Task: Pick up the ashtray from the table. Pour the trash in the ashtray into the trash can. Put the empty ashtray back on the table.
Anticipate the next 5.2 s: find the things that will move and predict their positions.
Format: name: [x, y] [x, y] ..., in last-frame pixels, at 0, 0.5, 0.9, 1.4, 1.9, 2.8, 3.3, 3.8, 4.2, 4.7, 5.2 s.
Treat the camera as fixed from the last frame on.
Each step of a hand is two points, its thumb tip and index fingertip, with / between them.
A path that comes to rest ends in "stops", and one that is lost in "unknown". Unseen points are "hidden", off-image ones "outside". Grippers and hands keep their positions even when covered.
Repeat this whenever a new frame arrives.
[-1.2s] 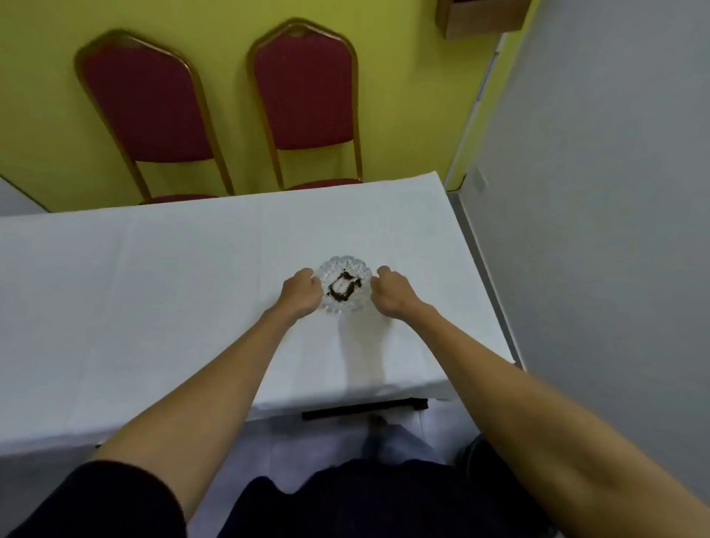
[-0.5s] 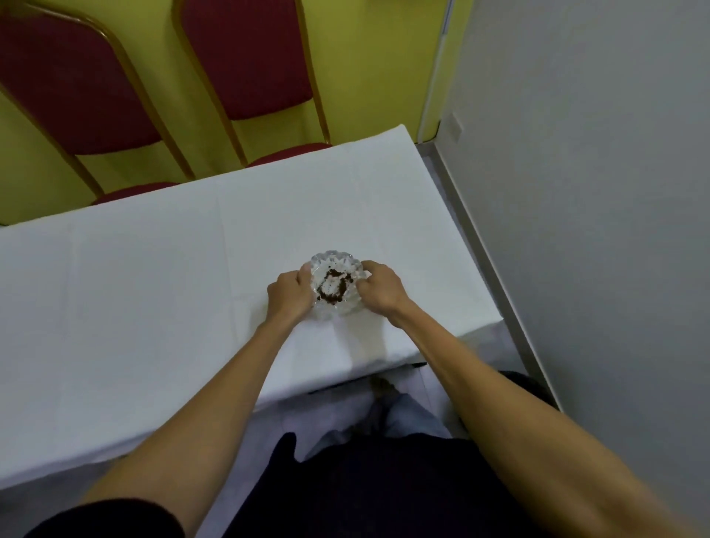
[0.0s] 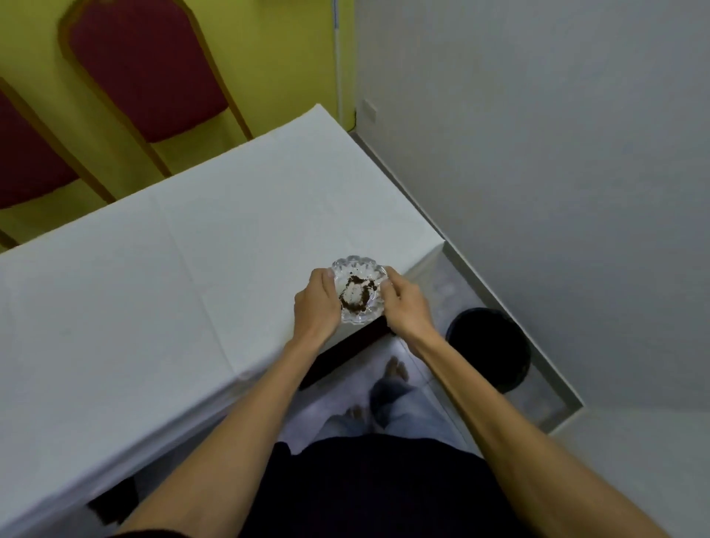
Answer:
clear glass ashtray: [357, 291] [493, 340] [538, 366] [490, 355] [479, 349] [470, 347] [474, 348] [478, 350] [484, 345] [513, 345] [497, 310]
left hand: [327, 269]/[336, 284] [478, 308]/[481, 310] [533, 335]/[533, 336] [486, 334]/[489, 337] [468, 329]/[468, 335] [469, 334]/[469, 321] [471, 336]/[471, 323] [477, 336]/[476, 345] [473, 330]/[479, 335] [497, 328]/[505, 327] [473, 293]/[486, 287]
right hand: [386, 281]/[384, 268] [531, 336]/[516, 320] [562, 388]/[568, 372] [488, 373]/[495, 367] [480, 358]/[485, 355] [481, 346]/[472, 349] [486, 348]/[478, 355] [473, 357]/[478, 354] [502, 354]/[502, 352] [539, 354]/[534, 343] [538, 305]/[522, 295]

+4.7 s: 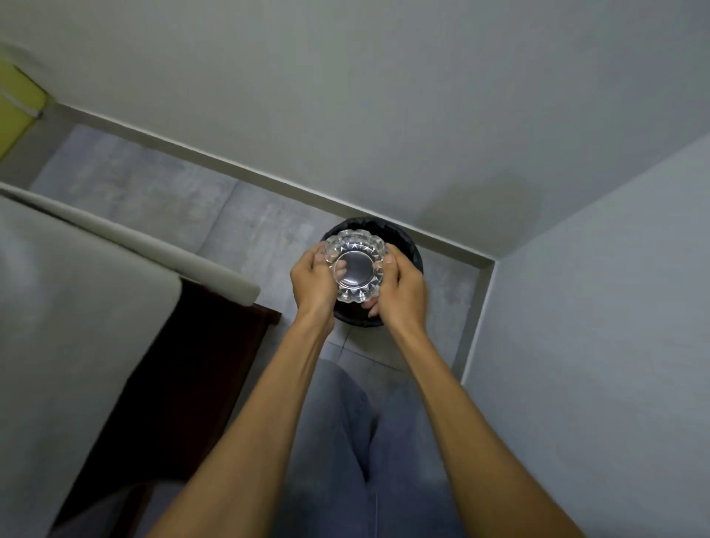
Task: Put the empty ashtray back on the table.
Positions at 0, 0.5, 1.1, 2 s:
clear glass ashtray: [356, 266] [81, 291] outside outside
left hand: [322, 257]/[333, 248] outside/[29, 243] outside outside
right hand: [392, 257]/[382, 243] [143, 198]/[132, 196] outside outside

